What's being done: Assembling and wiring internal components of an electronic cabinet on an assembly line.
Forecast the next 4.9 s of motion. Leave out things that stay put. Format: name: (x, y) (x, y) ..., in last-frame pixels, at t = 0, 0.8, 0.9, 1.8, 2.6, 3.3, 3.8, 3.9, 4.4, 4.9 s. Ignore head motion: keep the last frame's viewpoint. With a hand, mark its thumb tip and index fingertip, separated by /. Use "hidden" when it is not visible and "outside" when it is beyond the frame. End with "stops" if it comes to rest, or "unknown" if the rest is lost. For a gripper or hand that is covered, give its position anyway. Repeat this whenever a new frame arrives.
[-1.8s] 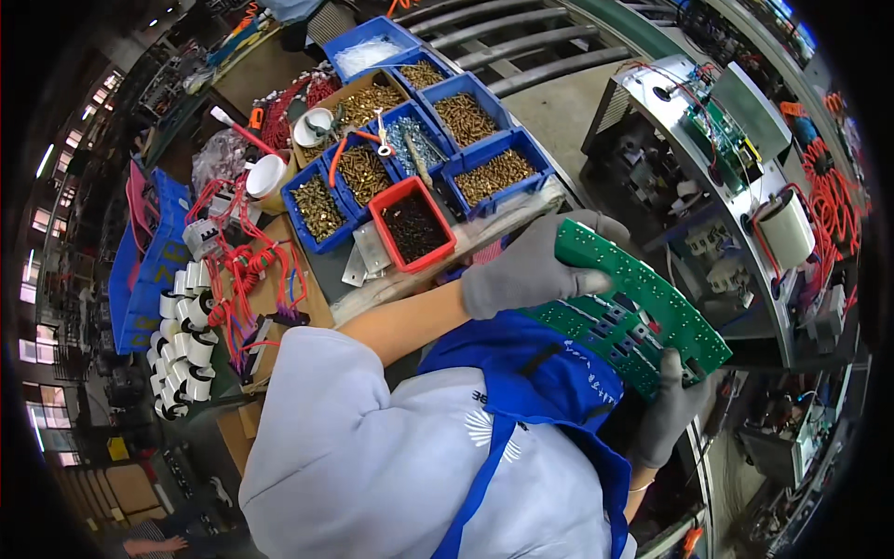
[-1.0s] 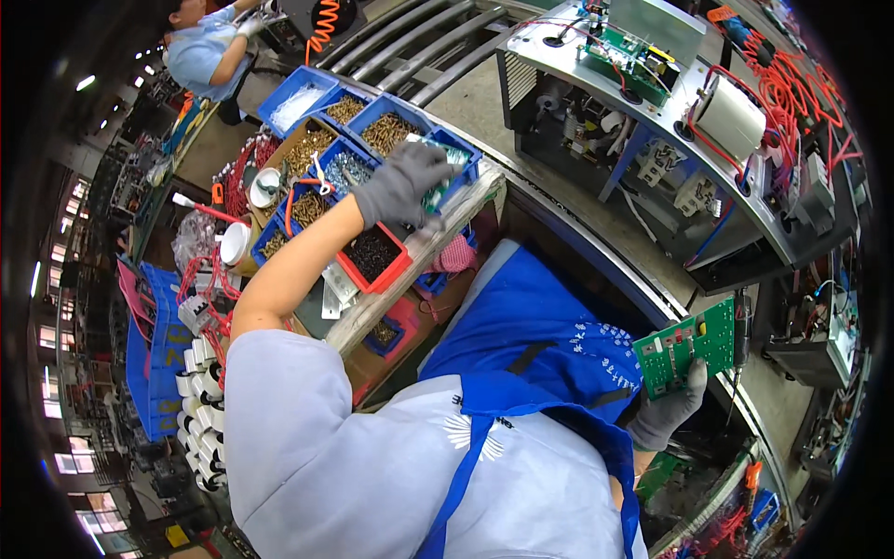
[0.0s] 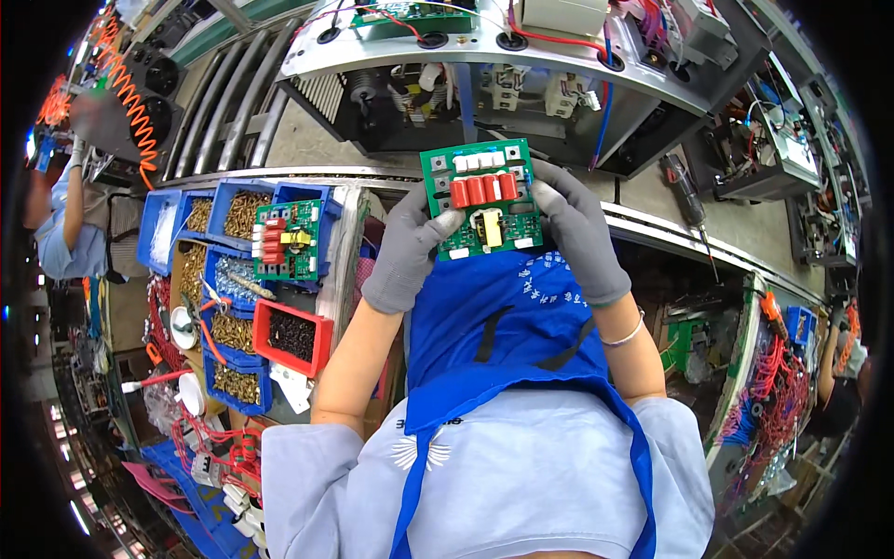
green circuit board with red capacitors: (482, 198) (463, 171) (463, 163) (545, 123) (545, 122) (534, 103) (539, 105) (529, 103) (523, 98) (540, 99)
left hand: (462, 214)/(465, 181) (430, 171)/(446, 156) (436, 164)/(445, 141) (547, 138)/(524, 110) (500, 119)/(511, 110) (525, 142)/(488, 110) (528, 159)/(495, 128) (520, 164)/(488, 147) (523, 115)/(508, 121) (542, 149)/(533, 149)
right hand: (539, 186)/(522, 169) (520, 189)/(525, 153) (554, 140)/(560, 134) (577, 129)/(568, 128) (583, 124)/(577, 100) (568, 111)/(584, 90) (571, 119)/(582, 104) (568, 115)/(577, 103) (553, 134)/(567, 133) (680, 208)/(693, 183)

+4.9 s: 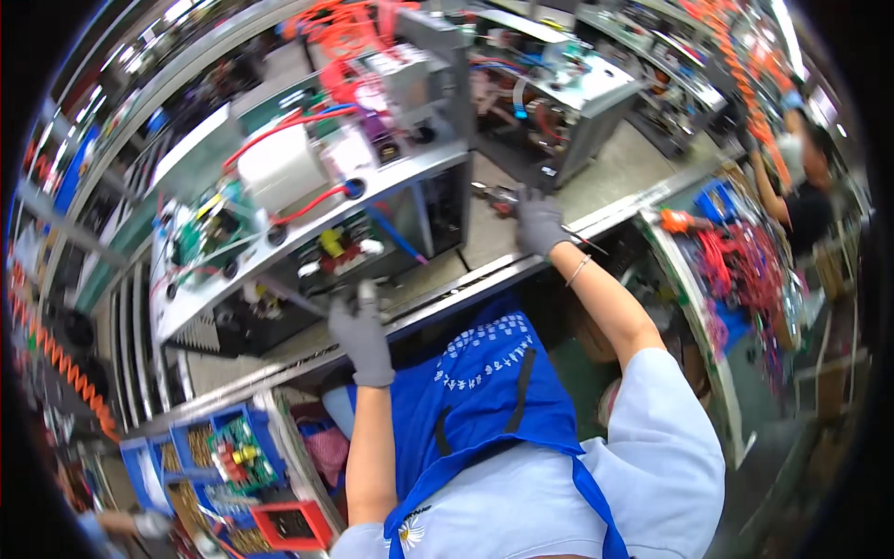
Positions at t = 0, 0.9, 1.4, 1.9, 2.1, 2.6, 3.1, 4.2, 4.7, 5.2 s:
pneumatic screwdriver: (514, 204) (537, 271) (399, 382) (386, 412) (393, 410) (390, 413) (406, 406) (463, 380) (420, 377) (381, 374)
orange coiled air hose: hidden hidden (496, 191) (498, 251) (516, 269) (511, 281) (550, 261) (591, 269) (550, 261) (485, 276)
handful of brass screws: hidden hidden hidden hidden hidden hidden hidden (346, 332) (351, 315) hidden
left hand: (367, 285)/(363, 286) (513, 299)/(468, 232) (381, 386)/(374, 349) (175, 474)/(164, 474) (204, 489)/(193, 495) (183, 509)/(188, 513) (153, 527)/(153, 526) (333, 289)/(353, 298) (316, 288)/(350, 282) (324, 258)/(367, 239)
right hand: (527, 221)/(524, 191) (558, 227)/(530, 182) (403, 381)/(379, 319) (405, 412)/(384, 372) (417, 415)/(397, 366) (426, 413)/(394, 380) (448, 425)/(401, 357) (484, 386)/(451, 339) (434, 384)/(422, 324) (385, 373)/(393, 310)

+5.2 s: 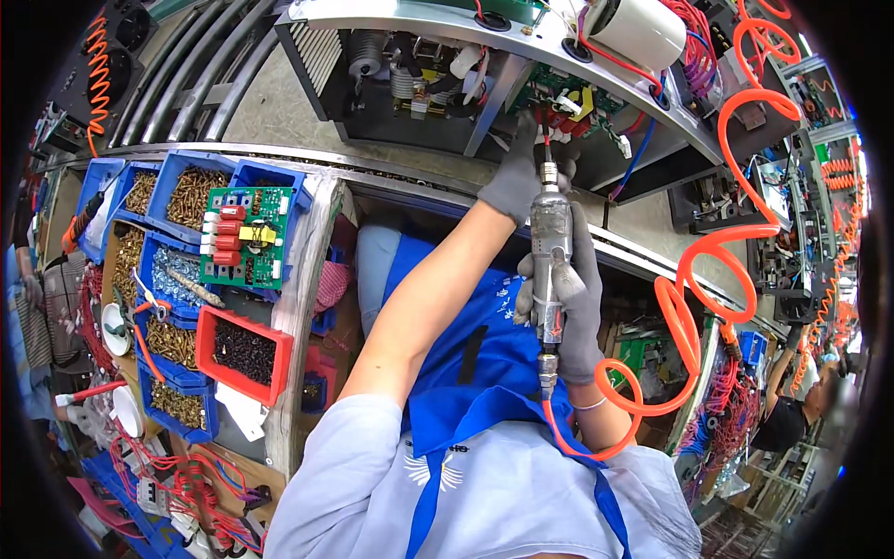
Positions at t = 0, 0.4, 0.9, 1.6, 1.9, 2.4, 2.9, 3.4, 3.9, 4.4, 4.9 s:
pneumatic screwdriver: (550, 261) (545, 260) (530, 262) (589, 299) (591, 322) (591, 319) (597, 322) (610, 316) (594, 281) (588, 275) (571, 277)
orange coiled air hose: (712, 266) (711, 265) (681, 273) (745, 310) (738, 317) (734, 321) (731, 322) (726, 323) (709, 306) (705, 305) (689, 299)
left hand: (518, 109)/(563, 130) (523, 105)/(569, 126) (514, 107)/(566, 130) (510, 158)/(520, 163) (512, 159)/(517, 171) (530, 150)/(530, 172) (538, 167)/(537, 187) (553, 179)/(541, 168) (554, 150)/(540, 146) stops
right hand: (558, 265)/(574, 211) (555, 261)/(568, 207) (542, 262)/(553, 206) (620, 302)/(589, 242) (620, 335)/(588, 273) (618, 331)/(585, 276) (627, 332)/(588, 281) (629, 326)/(611, 273) (617, 286)/(599, 242) (611, 273)/(595, 234) (585, 275)/(584, 232)

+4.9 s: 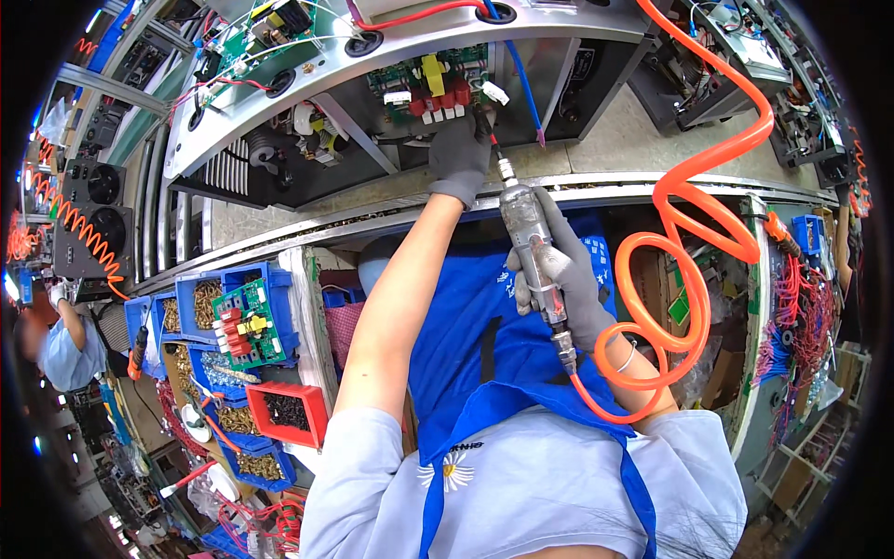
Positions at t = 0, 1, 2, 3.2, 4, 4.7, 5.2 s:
pneumatic screwdriver: (534, 252) (541, 292) (483, 257) (456, 260) (522, 293) (532, 290) (524, 296)
orange coiled air hose: (687, 224) (740, 220) (667, 208) (619, 217) (727, 221) (732, 227) (718, 243)
handful of brass screws: hidden (424, 187) (407, 214) (412, 213) (399, 194) (395, 203) (404, 200)
left hand: (489, 115)/(474, 122) (413, 151)/(433, 152) (394, 189)/(407, 184) (395, 183)/(410, 178) (383, 156)/(401, 161) (391, 166)/(411, 168) (400, 163)/(423, 166)
right hand: (540, 248)/(538, 194) (555, 307)/(532, 235) (480, 268)/(488, 193) (458, 260)/(468, 195) (531, 295)/(503, 238) (562, 286)/(512, 238) (535, 309)/(513, 241)

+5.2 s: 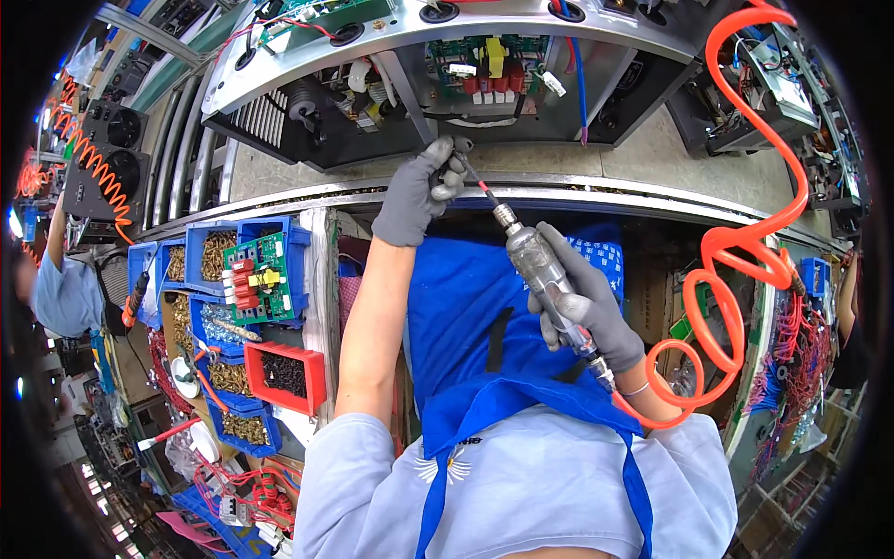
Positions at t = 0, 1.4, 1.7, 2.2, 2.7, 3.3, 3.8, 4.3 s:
pneumatic screwdriver: (549, 284) (532, 261) (518, 240) (531, 238) (482, 245) (589, 285) (590, 302) (596, 299)
orange coiled air hose: (736, 259) (704, 246) (692, 232) (717, 227) (629, 231) (756, 255) (775, 258) (780, 251)
left hand: (440, 139)/(461, 146) (463, 122)/(447, 109) (456, 111)/(447, 99) (472, 116)/(448, 103) (478, 122)/(445, 103) (473, 171)/(484, 167) (464, 150)/(484, 157) (468, 146)/(489, 147)
right hand: (560, 295)/(542, 230) (528, 268)/(533, 204) (512, 252)/(520, 176) (572, 207)/(506, 200) (477, 240)/(498, 180) (621, 284)/(572, 228) (615, 303)/(573, 243) (621, 301)/(576, 239)

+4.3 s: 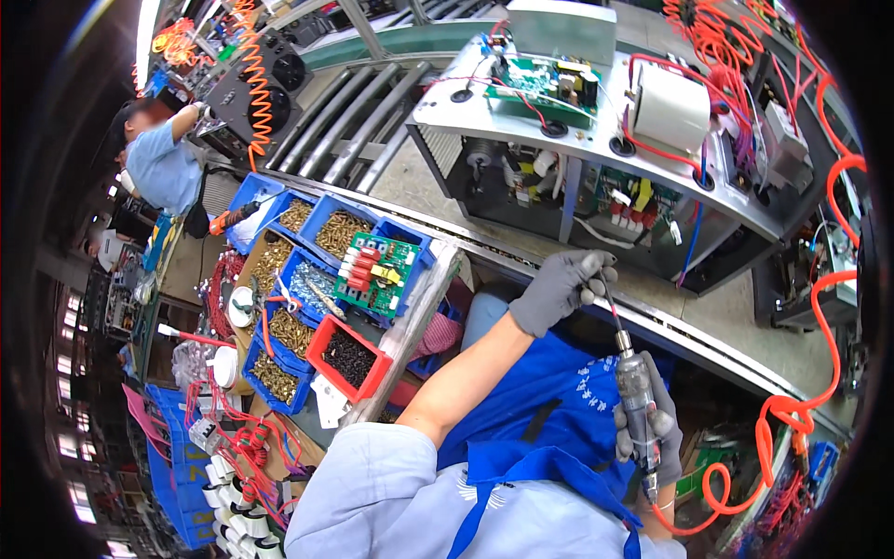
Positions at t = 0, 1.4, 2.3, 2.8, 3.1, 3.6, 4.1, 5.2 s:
pneumatic screwdriver: (640, 409) (670, 431) (680, 383) (669, 364) (657, 371) (636, 365) (663, 359) (669, 358)
orange coiled air hose: (792, 409) (797, 428) (821, 394) (827, 369) (818, 380) (749, 345) (799, 391) (793, 369)
left hand: (595, 254)/(608, 261) (678, 222)/(674, 233) (676, 212)/(680, 213) (669, 210)/(680, 216) (669, 215)/(681, 223) (645, 212)/(656, 223) (664, 213)/(671, 227) (675, 218)/(678, 234)
right hand: (659, 413)/(643, 360) (692, 460)/(681, 375) (712, 368)/(687, 330) (714, 335)/(670, 313) (704, 341)/(655, 320) (684, 322)/(641, 312) (701, 336)/(657, 320) (706, 357)/(660, 327)

